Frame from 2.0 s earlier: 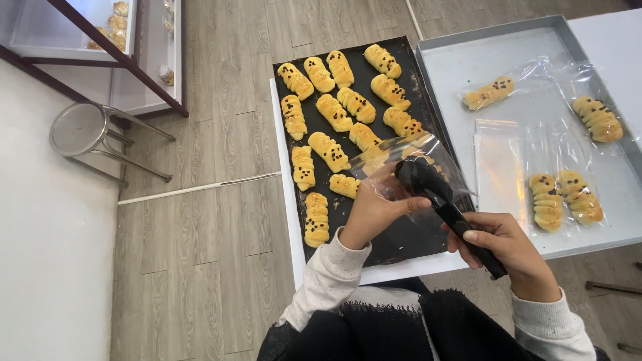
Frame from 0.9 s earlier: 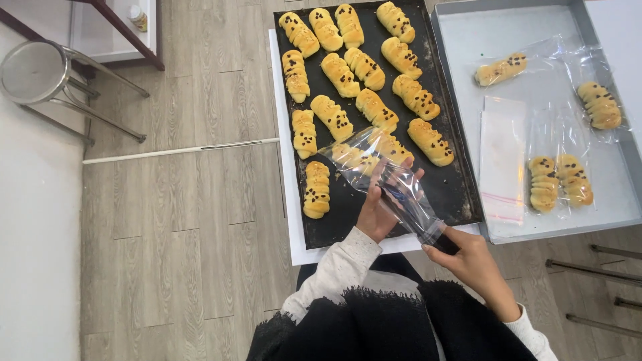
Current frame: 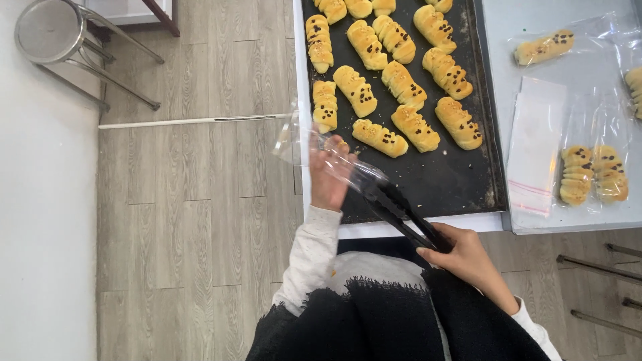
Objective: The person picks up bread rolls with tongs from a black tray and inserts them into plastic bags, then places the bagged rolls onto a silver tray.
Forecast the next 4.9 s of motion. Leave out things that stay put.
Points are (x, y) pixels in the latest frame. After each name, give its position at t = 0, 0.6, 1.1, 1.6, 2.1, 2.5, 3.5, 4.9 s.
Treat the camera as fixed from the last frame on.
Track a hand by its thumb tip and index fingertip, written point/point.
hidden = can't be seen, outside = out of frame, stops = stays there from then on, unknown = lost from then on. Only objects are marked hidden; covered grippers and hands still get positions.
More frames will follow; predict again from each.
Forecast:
black plastic tongs: (401, 217) (355, 205) (368, 199) (371, 195) (459, 226) (463, 218) (466, 204) (468, 195)
clear plastic bag: (323, 155) (230, 162) (237, 160) (241, 154) (309, 130) (339, 125) (358, 130) (374, 116)
chocolate chip bread roll: (334, 165) (334, 165) (345, 159) (349, 165) (408, 187) (417, 171) (417, 160) (384, 122)
left hand: (322, 152)/(322, 128) (233, 164)/(217, 143) (239, 161)/(225, 140) (252, 155)/(251, 136) (303, 124)/(304, 112) (331, 120)/(334, 96) (363, 137)/(353, 93) (371, 122)/(370, 90)
right hand: (416, 250)/(425, 227) (355, 235)/(386, 215) (369, 226)/(398, 210) (371, 216)/(396, 202) (473, 253)/(465, 229) (477, 245)/(474, 219) (472, 237)/(477, 205) (471, 221)/(483, 191)

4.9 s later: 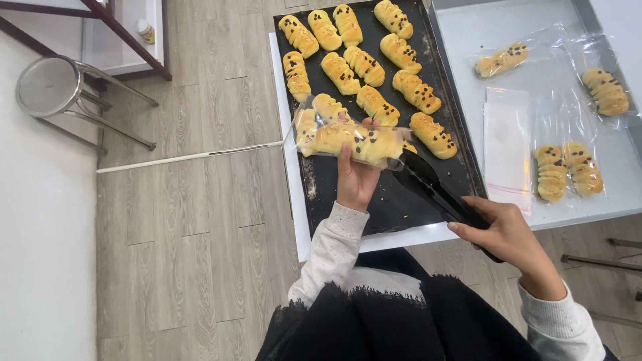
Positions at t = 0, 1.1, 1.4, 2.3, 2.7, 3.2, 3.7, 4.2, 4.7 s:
black plastic tongs: (446, 203) (602, 100) outside outside outside outside outside outside outside
clear plastic bag: (348, 137) (437, 120) (485, 98) (564, 138) (597, 145) outside (579, 149) (538, 102) (513, 125)
chocolate chip bread roll: (359, 142) (431, 126) (472, 104) (521, 134) (567, 145) (620, 164) (565, 179) (547, 132) (527, 154)
left hand: (345, 143)/(343, 115) (413, 111)/(445, 104) (446, 92)/(483, 85) (511, 121)/(521, 127) (475, 137)/(504, 140) (487, 146)/(550, 166) (541, 136)/(593, 157) (500, 115)/(555, 106) (484, 136)/(530, 123)
right hand: (452, 227)/(461, 198) (571, 169)/(526, 114) (632, 110)/(580, 65) outside outside outside outside outside outside/(622, 177)

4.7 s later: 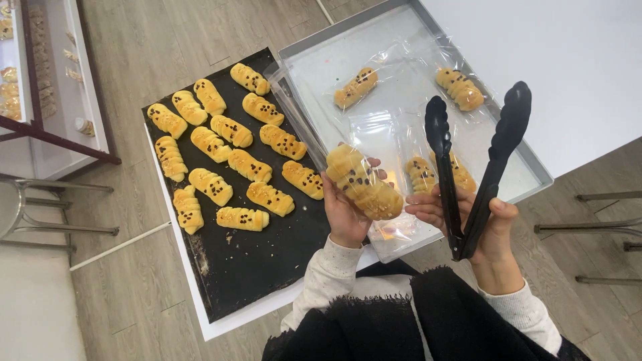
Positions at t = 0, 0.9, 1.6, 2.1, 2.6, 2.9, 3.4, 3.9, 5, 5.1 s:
black plastic tongs: (473, 172) (522, 188) (554, 158) (527, 165) (481, 168) (484, 180) (396, 164) (342, 230) (294, 278) (289, 281)
clear plastic bag: (343, 158) (459, 155) (481, 147) stops
chocolate chip bread roll: (364, 183) (452, 182) (488, 164) stops
clear plastic bag: hidden hidden (379, 168) (379, 168) (379, 168) (379, 169) (364, 174) (292, 219) (152, 214) (157, 215)
left hand: (322, 175)/(354, 154) (454, 168)/(450, 157) (407, 203)/(406, 197) (372, 225)/(379, 215) (373, 225)/(377, 222) (377, 200)/(378, 197) (363, 197)/(358, 183) (276, 213)/(315, 201) (163, 249)/(143, 217) (170, 246)/(146, 218)
right hand: (497, 201)/(430, 192) (540, 207)/(487, 200) (544, 180)/(527, 172) (522, 197)/(503, 179) (486, 203)/(459, 182) (487, 216)/(458, 190) (399, 220)/(394, 173) (336, 290)/(325, 220) (300, 309)/(293, 289) (294, 309)/(290, 291)

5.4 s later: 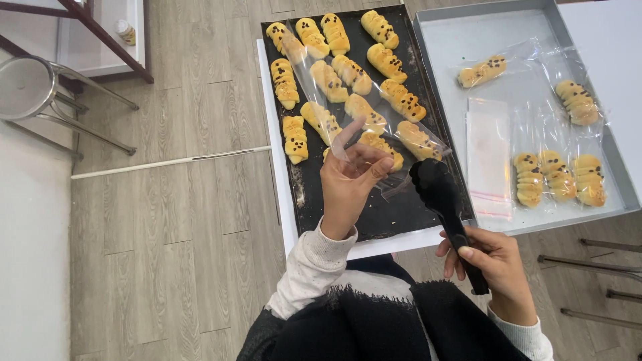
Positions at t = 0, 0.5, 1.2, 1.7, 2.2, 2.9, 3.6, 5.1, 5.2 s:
black plastic tongs: (450, 222) (450, 222) (467, 220) (458, 226) (441, 210) (413, 191) (393, 202) (432, 204) (426, 199)
clear plastic bag: (351, 115) (352, 124) (370, 132) (360, 112) (397, 130) (385, 163) (358, 173) (267, 171) (271, 173)
left hand: (391, 161)/(364, 118) (390, 164)/(358, 120) (390, 166)/(368, 124) (403, 173)/(376, 121) (415, 190)/(395, 127) (372, 182)/(382, 133) (354, 186)/(371, 137) (282, 177)/(283, 153) (285, 176)/(284, 154)
right hand: (460, 249)/(443, 235) (460, 246)/(441, 230) (475, 245)/(455, 234) (475, 246)/(448, 246) (454, 233)/(433, 215) (424, 225)/(444, 202) (399, 236)/(405, 215) (432, 236)/(452, 222) (429, 224)/(453, 212)

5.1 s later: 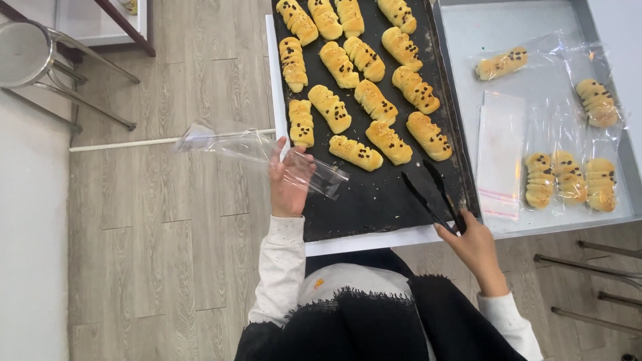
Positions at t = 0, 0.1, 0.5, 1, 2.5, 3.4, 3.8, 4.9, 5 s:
black plastic tongs: (434, 198) (428, 193) (414, 174) (412, 172) (423, 171) (427, 170) (429, 167) (418, 162) (418, 163)
left hand: (281, 162)/(284, 137) (285, 162)/(285, 138) (289, 167)/(282, 144) (286, 164)/(283, 142) (279, 169)/(277, 145) (276, 170)/(275, 146) (276, 168)/(277, 143) (274, 169)/(273, 146) (273, 169)/(272, 146)
right hand: (432, 231)/(453, 217) (430, 218)/(454, 207) (413, 196)/(438, 184) (414, 192)/(436, 180) (425, 191)/(449, 174) (428, 191)/(454, 175) (432, 186)/(457, 169) (420, 183)/(445, 167) (420, 184)/(445, 168)

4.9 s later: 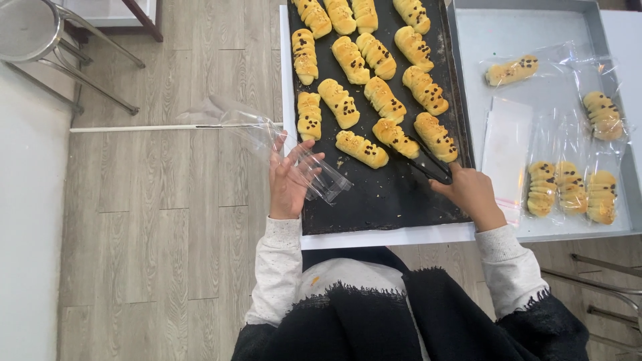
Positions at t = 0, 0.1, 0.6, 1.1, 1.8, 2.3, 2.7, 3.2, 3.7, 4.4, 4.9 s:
black plastic tongs: (426, 162) (426, 163) (429, 162) (425, 160) (431, 153) (430, 164) (446, 191) (432, 169) (428, 174) (425, 171) (426, 168)
clear plastic bag: (271, 145) (270, 146) (268, 144) (270, 142) (265, 142) stops
left hand: (285, 158)/(284, 135) (284, 158)/(283, 135) (283, 155)/(284, 131) (285, 152)/(285, 129) (281, 154)/(280, 130) (278, 153)/(278, 131) stops
right hand: (427, 183)/(453, 169) (427, 184)/(452, 170) (427, 182)/(455, 170) (431, 176)/(452, 170) (445, 169)/(461, 161) (434, 186)/(461, 175) (455, 189)/(447, 211) (441, 163)/(421, 183) (435, 162)/(416, 182) (430, 158)/(412, 180) (434, 156)/(412, 177)

